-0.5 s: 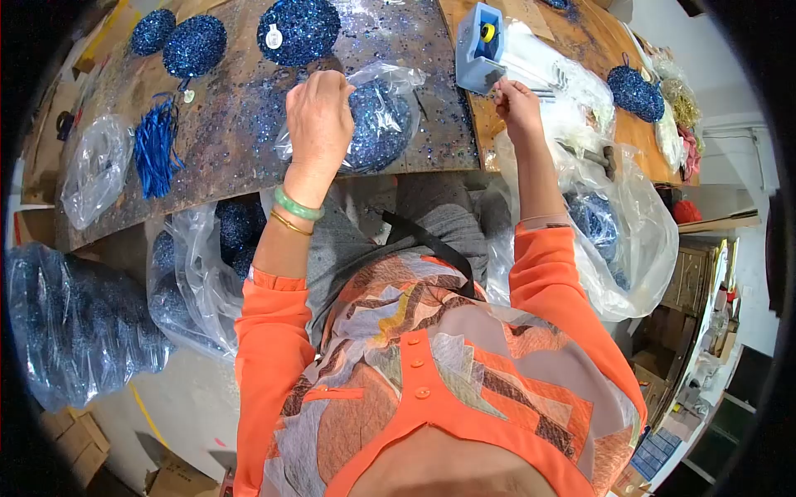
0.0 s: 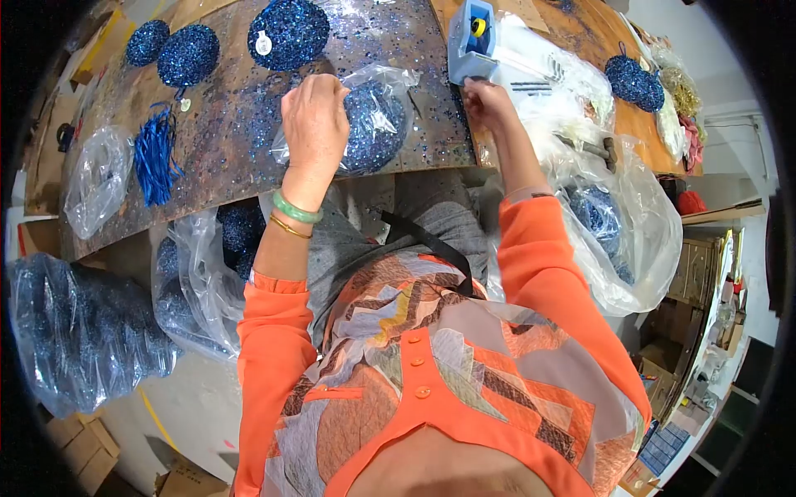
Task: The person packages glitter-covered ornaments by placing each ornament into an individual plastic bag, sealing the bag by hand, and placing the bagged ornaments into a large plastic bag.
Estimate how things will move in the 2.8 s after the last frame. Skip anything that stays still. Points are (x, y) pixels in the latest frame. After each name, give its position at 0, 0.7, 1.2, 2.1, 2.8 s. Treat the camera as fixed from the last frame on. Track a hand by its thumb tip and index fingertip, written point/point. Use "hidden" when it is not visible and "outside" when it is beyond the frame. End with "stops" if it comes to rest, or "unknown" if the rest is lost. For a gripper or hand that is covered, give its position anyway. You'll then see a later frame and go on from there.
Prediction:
blue glitter ornament in clear plastic bag: (367, 124) (360, 140) (364, 141) (363, 138) (376, 133)
small piece of clear tape: (468, 82) (358, 88) (372, 89) (365, 100) hidden
left hand: (342, 91)/(337, 89) (359, 108)/(359, 102) (363, 112)/(363, 104) (358, 101)/(355, 99) (364, 104)/(341, 77)
right hand: (470, 75)/(471, 85) (361, 85)/(361, 90) (372, 96)/(371, 76) (368, 102)/(374, 95) (381, 101)/(388, 95)

